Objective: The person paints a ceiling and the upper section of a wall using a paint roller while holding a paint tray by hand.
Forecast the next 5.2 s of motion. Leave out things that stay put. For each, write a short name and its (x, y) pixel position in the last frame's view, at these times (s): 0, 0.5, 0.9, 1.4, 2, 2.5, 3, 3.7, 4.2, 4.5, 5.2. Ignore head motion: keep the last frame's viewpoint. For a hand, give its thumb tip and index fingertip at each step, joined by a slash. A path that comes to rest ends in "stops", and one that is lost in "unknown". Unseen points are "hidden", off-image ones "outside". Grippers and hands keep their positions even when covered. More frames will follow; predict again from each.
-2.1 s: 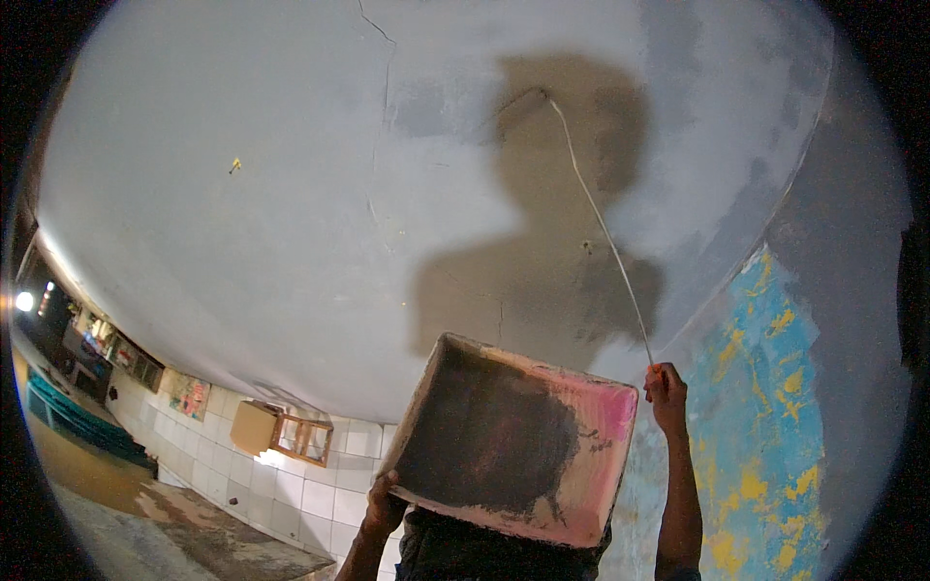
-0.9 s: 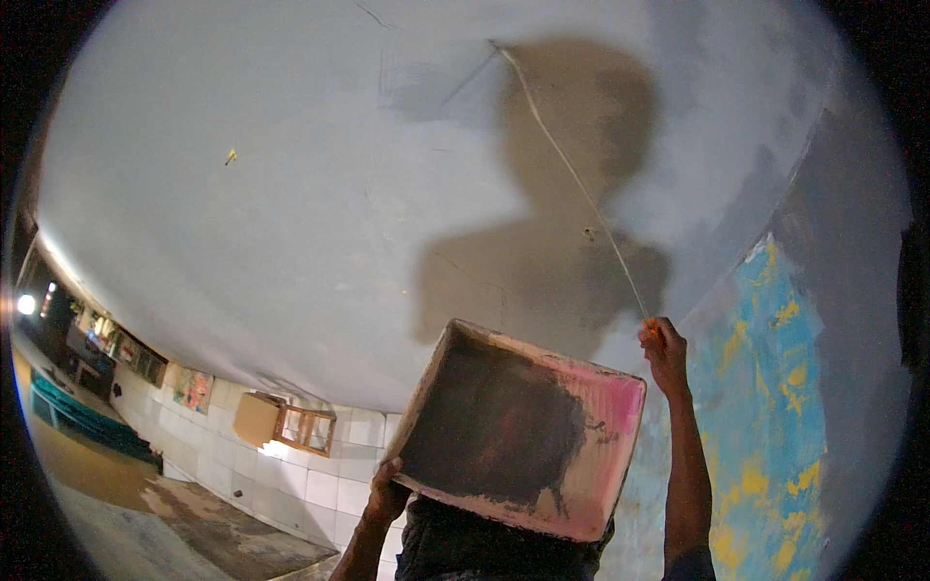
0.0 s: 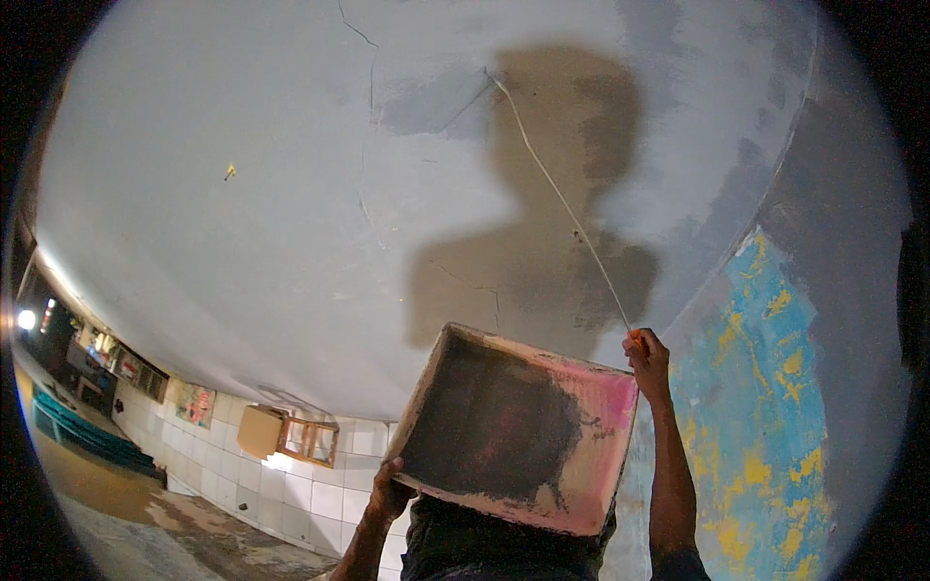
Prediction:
long paint roller with orange handle: (565, 205) (585, 227) (580, 232) (617, 307) (674, 308) (648, 241) (647, 228) (638, 236) (663, 206) (656, 225) (634, 234)
left hand: (395, 462)/(413, 451) (393, 475)/(410, 459) (382, 499)/(392, 476) (394, 500)/(405, 477) (392, 471)/(409, 454) (391, 481)/(406, 455) (395, 480)/(406, 457) (414, 486)/(414, 461) (392, 477)/(405, 457) (394, 479)/(404, 458) (417, 483)/(412, 453)
right hand: (630, 344)/(632, 343) (635, 366)/(635, 364) (623, 357)/(622, 356) (625, 440)/(629, 440) (644, 465)/(654, 466) (643, 400)/(638, 399) (643, 384)/(643, 383) (641, 386)/(642, 385) (652, 358)/(645, 361) (642, 367)/(637, 371) (601, 392)/(598, 398)

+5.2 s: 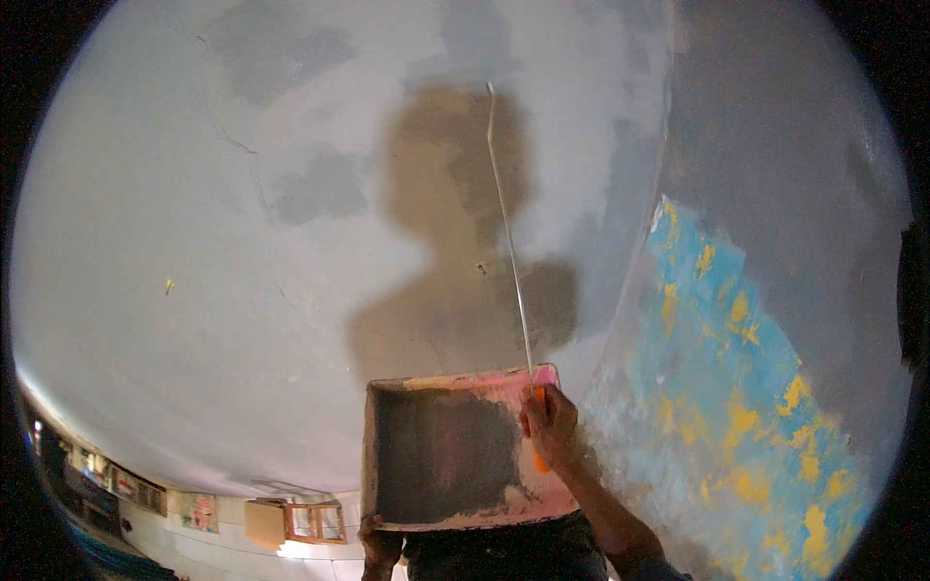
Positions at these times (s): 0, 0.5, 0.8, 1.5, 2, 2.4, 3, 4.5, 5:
long paint roller with orange handle: (511, 251) (524, 239) (508, 258) (494, 255) (487, 230) (479, 298) (486, 298) (611, 306) (630, 332)
right hand: (525, 396)/(526, 402) (539, 379)/(540, 390) (521, 406)/(521, 410) (511, 398)/(516, 404) (509, 376)/(514, 382) (498, 442)/(506, 447) (511, 450)/(519, 455) (606, 458)/(615, 452) (611, 479)/(621, 474)

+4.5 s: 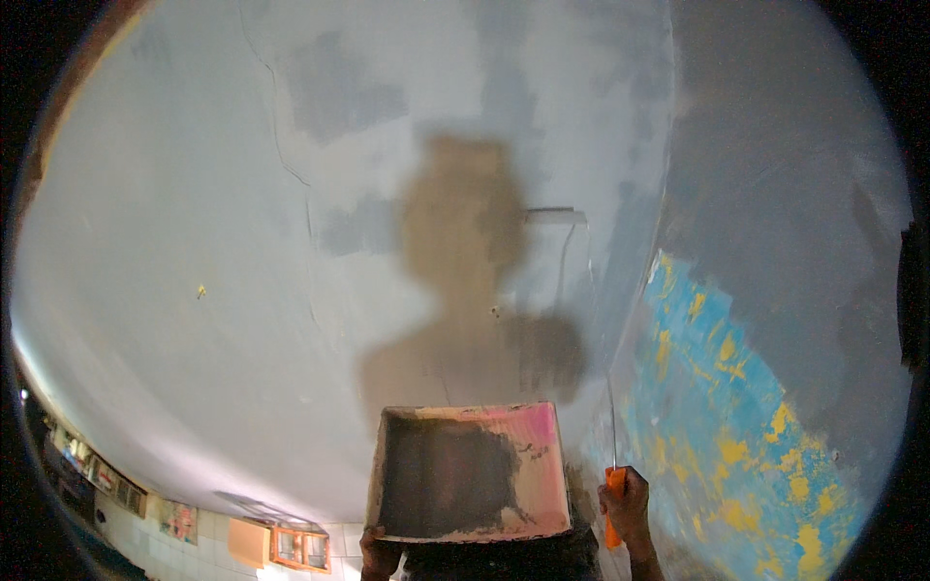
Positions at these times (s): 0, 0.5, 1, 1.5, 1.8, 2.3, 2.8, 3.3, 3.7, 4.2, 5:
pink paint tray: (469, 472) (472, 469) (483, 462) (484, 466) (492, 463) (484, 453) (490, 453) stops
long paint roller with orange handle: (603, 349) (620, 373) (634, 430) (654, 405) (652, 388) (629, 415) (572, 469) (588, 478) (654, 499) (646, 482) (594, 431)
left hand: (389, 534)/(385, 514) (392, 528)/(389, 507) (385, 506)/(393, 484) (375, 502)/(389, 487) (375, 496)/(398, 483) (391, 459)/(402, 451) (393, 463)/(406, 453) (395, 467)/(404, 456) (390, 456)/(406, 447) stops
right hand: (597, 487)/(605, 481) (601, 509)/(611, 505) (605, 536)/(613, 537) (614, 518)/(620, 523) (618, 513)/(624, 513) (665, 541)/(671, 538) (674, 521)/(684, 515) (693, 516)/(702, 510) (760, 542)/(766, 531) (748, 514)/(752, 504) (700, 474)/(703, 465)

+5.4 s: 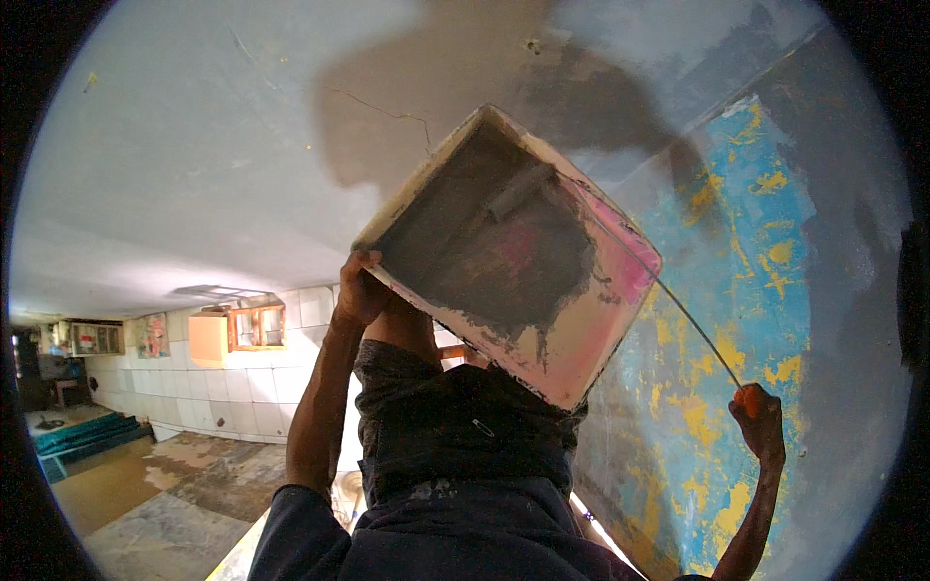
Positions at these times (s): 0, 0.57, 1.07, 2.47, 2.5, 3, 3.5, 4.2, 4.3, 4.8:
pink paint tray: (509, 259) (512, 259) (505, 258) (490, 257) (488, 256) (477, 262) (479, 265) stops
long paint roller with orange handle: (655, 279) (637, 283) (595, 311) (821, 245) (823, 234) (808, 107) (806, 106) (808, 75) (797, 82) (824, 61)
left hand: (370, 262)/(378, 242) (369, 267)/(379, 240) (372, 256)/(393, 235) (351, 297)/(359, 275) (349, 298)/(357, 276) (340, 312)/(340, 295) (347, 316)/(342, 297) (346, 306)/(349, 291) (346, 308)/(348, 292) (358, 322)/(347, 298)
right hand: (734, 406)/(741, 402) (717, 408)/(725, 407) (706, 418)/(713, 409) (721, 355)/(716, 349) (723, 337)/(719, 331) (725, 165)/(722, 170) (718, 142)/(716, 147) (714, 97)/(712, 104) (708, 104)/(706, 111) (741, 72)/(738, 81)

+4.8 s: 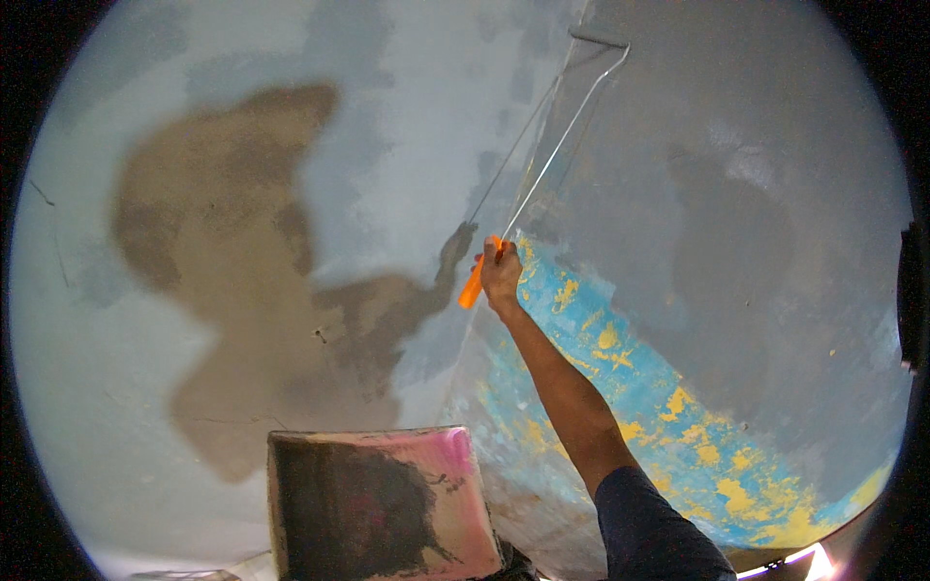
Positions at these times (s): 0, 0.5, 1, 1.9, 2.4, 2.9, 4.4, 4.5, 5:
long paint roller with orange handle: (557, 150) (542, 193) (537, 221) (603, 14) (606, 10) (578, 125) (544, 325) (543, 340) (534, 324)
right hand: (490, 234)/(493, 240) (478, 287)/(482, 294) (469, 316)/(473, 320) (543, 77)/(545, 93) (543, 76)/(546, 94) (517, 223)/(523, 231) (473, 411)/(478, 417) (468, 420)/(472, 427) (469, 397)/(469, 410)

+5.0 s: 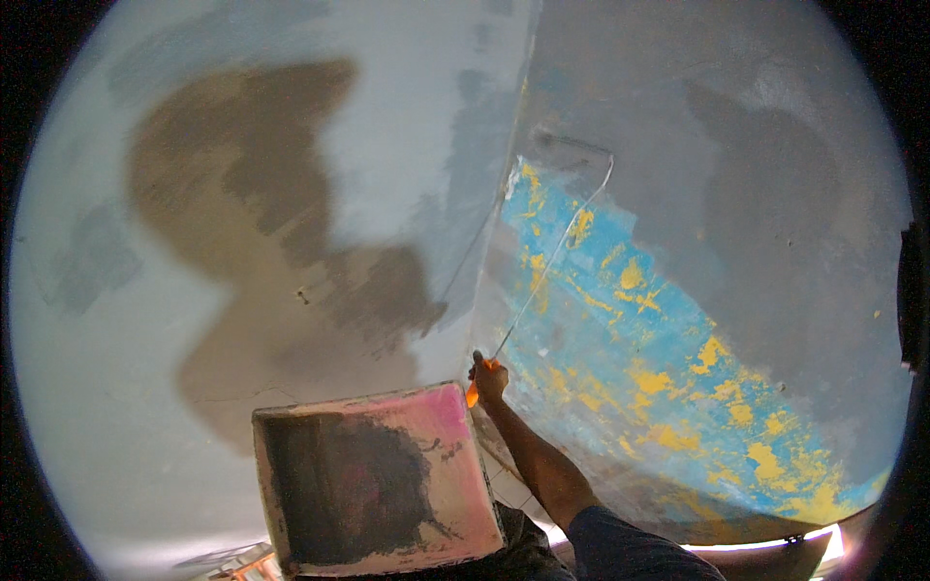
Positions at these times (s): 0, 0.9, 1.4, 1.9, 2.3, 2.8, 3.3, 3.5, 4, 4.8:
pink paint tray: (373, 481) (374, 481) (388, 480) (384, 480) (373, 473) (351, 463) (346, 461) (342, 461) (347, 465) (378, 468)
long paint roller with orange handle: (549, 263) (528, 279) (554, 245) (551, 314) (519, 433) (515, 511) (509, 505) (511, 506) (509, 506) (517, 499)
left hand: (303, 565)/(297, 542) (294, 564)/(291, 543) (304, 573)/(281, 552) (298, 569)/(288, 551) (289, 554)/(284, 537) (280, 551)/(281, 527) (297, 549)/(278, 531) (288, 549)/(271, 527) (283, 550)/(272, 525) (299, 556)/(287, 528)
right hand: (481, 348)/(483, 362) (467, 377)/(470, 388) (486, 345)/(488, 355) (504, 414)/(506, 420) (553, 503)/(558, 508) (550, 545)/(558, 548) (538, 540)/(544, 544) stops

